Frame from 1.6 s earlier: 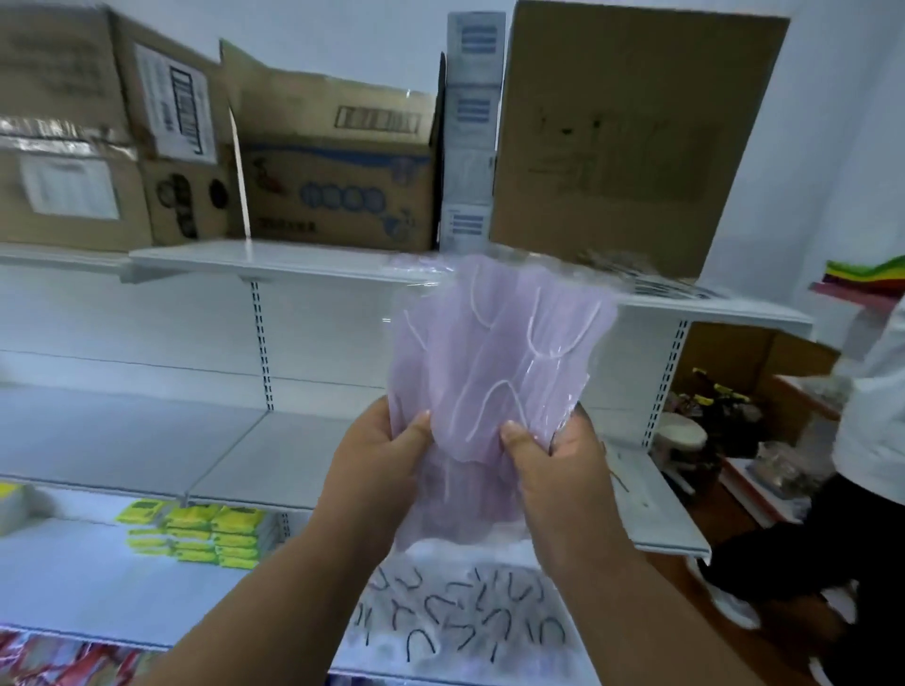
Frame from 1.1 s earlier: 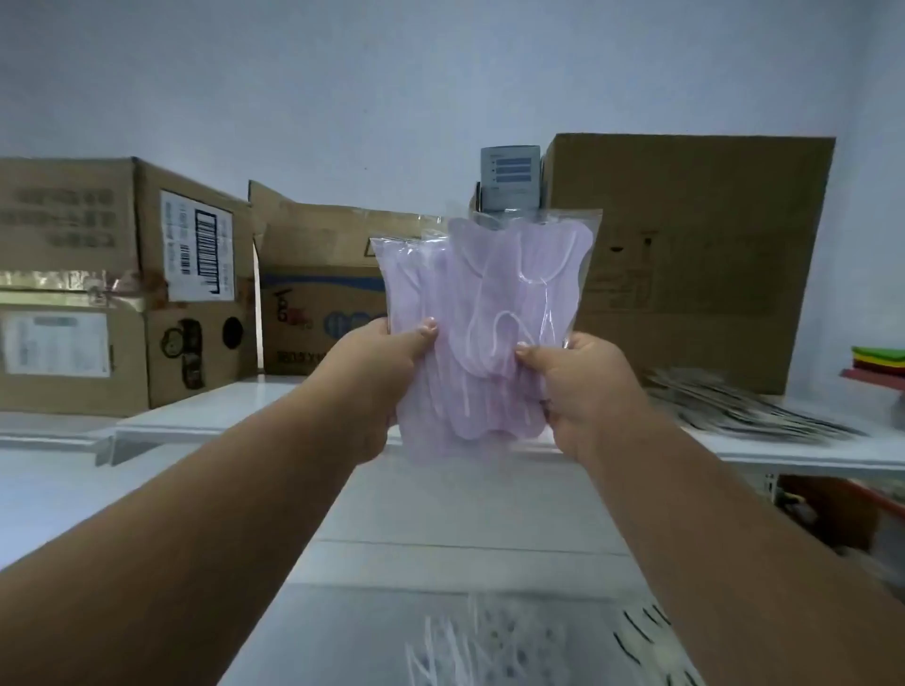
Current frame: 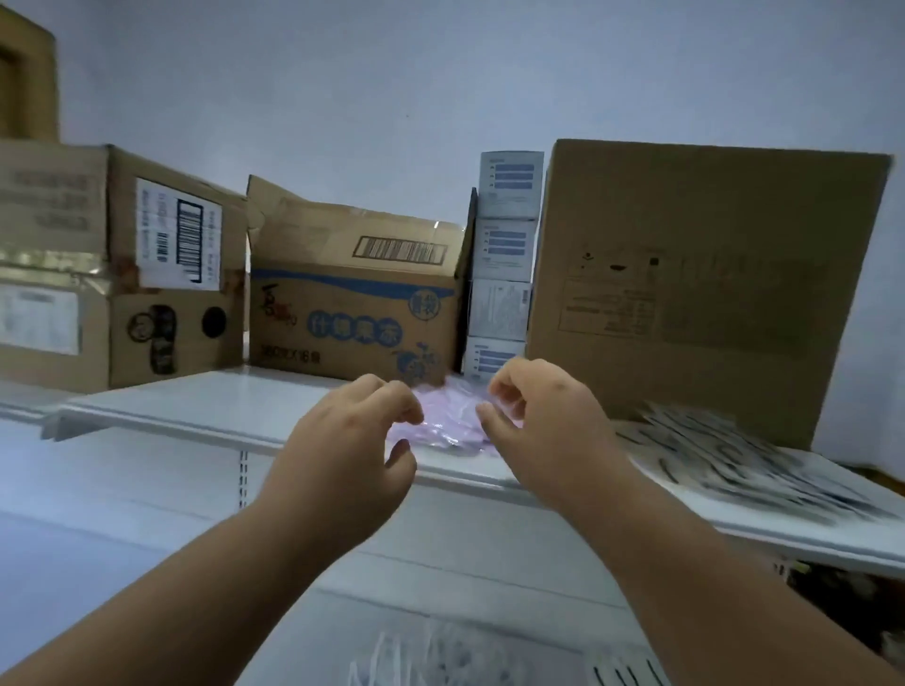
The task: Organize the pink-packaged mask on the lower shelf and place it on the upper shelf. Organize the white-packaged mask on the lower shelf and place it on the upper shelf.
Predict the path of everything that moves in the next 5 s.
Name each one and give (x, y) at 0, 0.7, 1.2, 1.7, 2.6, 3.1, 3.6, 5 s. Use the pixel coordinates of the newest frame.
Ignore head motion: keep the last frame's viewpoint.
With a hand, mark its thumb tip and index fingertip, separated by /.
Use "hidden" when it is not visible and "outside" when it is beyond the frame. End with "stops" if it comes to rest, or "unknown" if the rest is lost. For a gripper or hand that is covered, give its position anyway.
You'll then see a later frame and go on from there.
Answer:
left hand: (412, 448)/(424, 428) outside outside outside outside outside outside outside
right hand: (484, 402)/(494, 402) outside outside outside outside outside outside outside

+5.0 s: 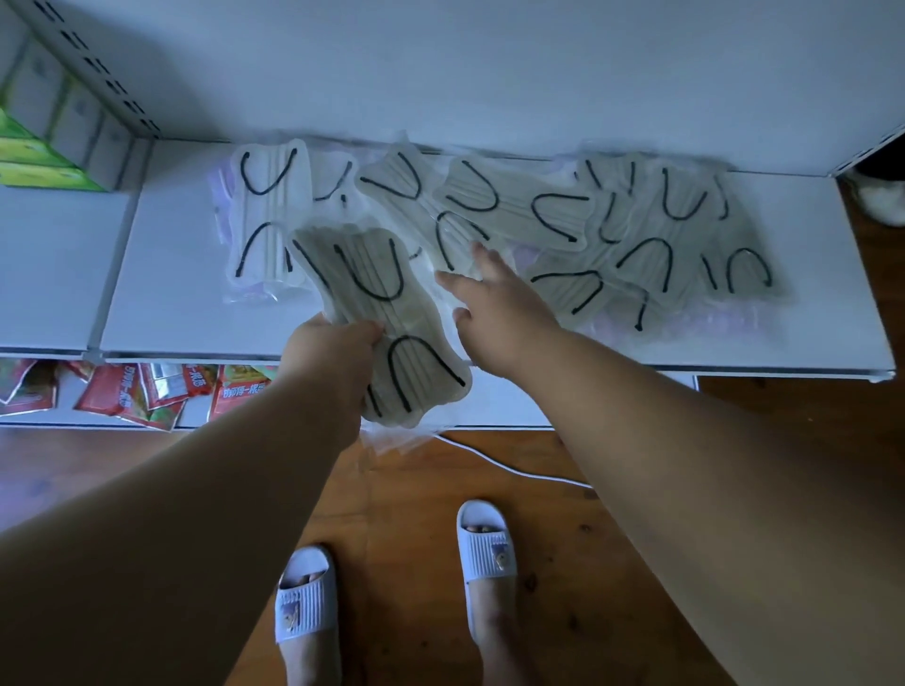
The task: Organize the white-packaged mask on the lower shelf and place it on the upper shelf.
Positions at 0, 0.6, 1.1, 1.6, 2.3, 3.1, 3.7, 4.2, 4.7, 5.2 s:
bunch of white packaged masks: (382, 322) (363, 326) (371, 296) (355, 290) (393, 297) (396, 379) outside hidden hidden hidden
left hand: (376, 319)/(368, 320) (356, 314)/(349, 322) (371, 264)/(389, 307) (327, 294)/(331, 303) (366, 293)/(366, 302) (362, 391)/(357, 403) unknown
right hand: (460, 304)/(439, 269) (441, 271)/(433, 261) (419, 329)/(409, 288) (433, 311)/(439, 293) (496, 245)/(495, 260) (444, 372)/(489, 332) unknown

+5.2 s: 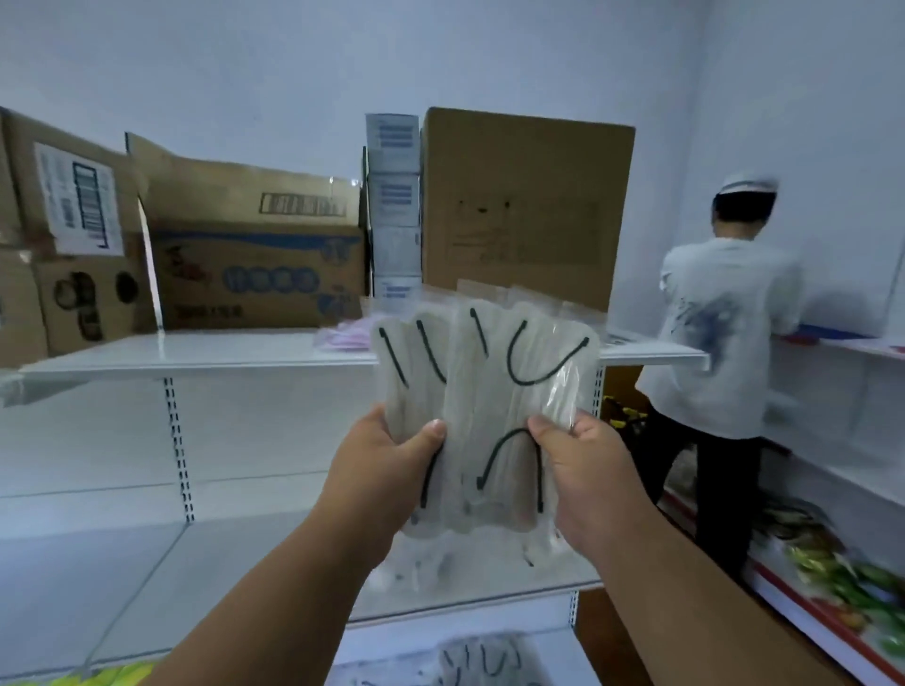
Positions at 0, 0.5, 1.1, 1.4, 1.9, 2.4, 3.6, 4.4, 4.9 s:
bunch of white packaged masks: (484, 413) (574, 250) (542, 322) (545, 337) (545, 337) hidden hidden hidden hidden
bunch of white packaged masks: outside outside outside outside outside outside (497, 685) outside outside
left hand: (438, 419)/(428, 411) (547, 249)/(531, 254) (520, 323)/(498, 296) (523, 307)/(513, 297) (377, 569)/(372, 545) outside outside outside outside
right hand: (527, 416)/(518, 411) (604, 251)/(615, 259) (572, 315)/(568, 305) (537, 284)/(549, 279) (411, 488)/(431, 493) outside outside outside outside

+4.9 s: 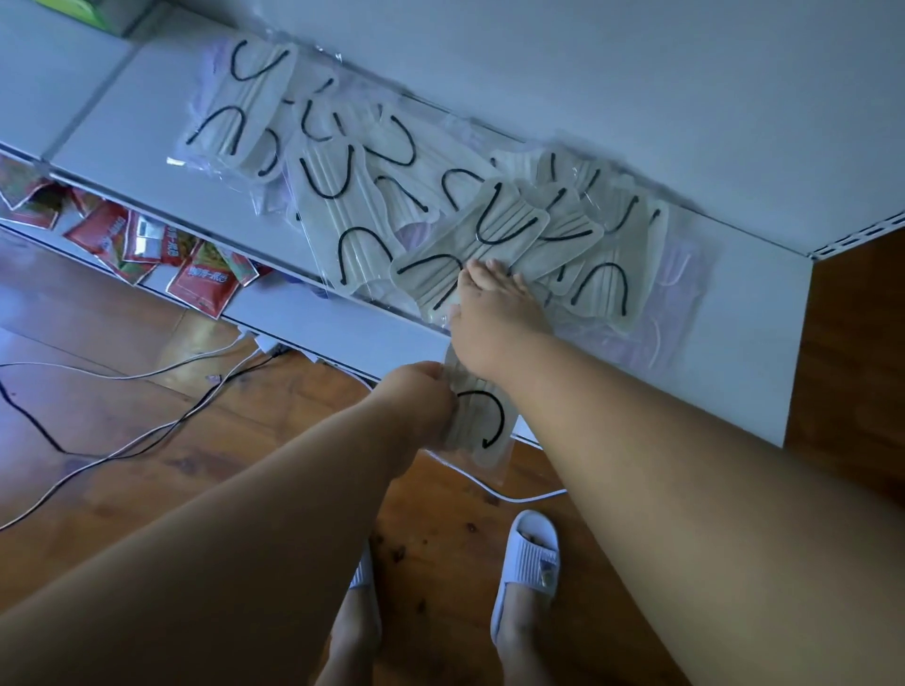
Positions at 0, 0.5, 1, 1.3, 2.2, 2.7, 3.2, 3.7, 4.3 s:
bunch of white packaged masks: (478, 403) (460, 416) (451, 414) (453, 365) (414, 285) (439, 282) (452, 285) (482, 276) (548, 312)
left hand: (442, 398)/(463, 386) (430, 398)/(450, 384) (412, 411)/(439, 399) (428, 360)/(439, 371) (415, 299)/(438, 310) (424, 334)/(381, 242) (421, 322)/(395, 243) (464, 290)/(452, 316) (490, 299)/(480, 326)
right hand: (460, 303)/(469, 258) (440, 299)/(435, 257) (472, 294)/(479, 263) (468, 310)/(475, 321) (515, 288)/(505, 264) (530, 296)/(539, 271) (505, 301)/(501, 279) (491, 322)/(480, 299) (513, 359)/(499, 337)

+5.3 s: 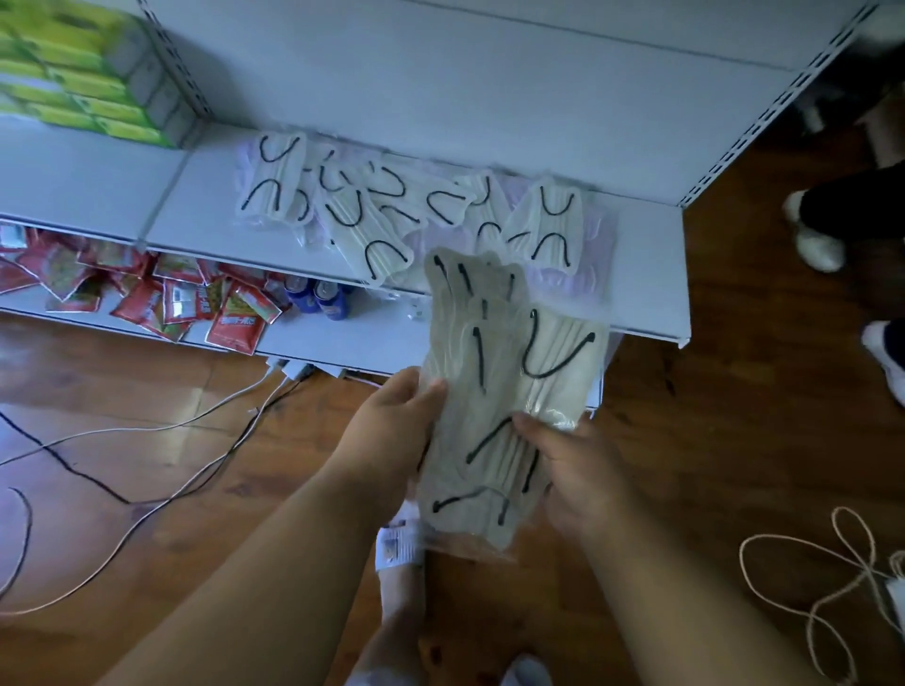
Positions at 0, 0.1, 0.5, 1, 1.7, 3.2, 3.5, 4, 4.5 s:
bunch of white packaged masks: (495, 399) (531, 426) hidden hidden hidden hidden hidden hidden hidden
left hand: (443, 380)/(457, 387) (483, 414)/(494, 402) outside unknown
right hand: (508, 419)/(506, 405) (550, 439)/(550, 425) outside unknown

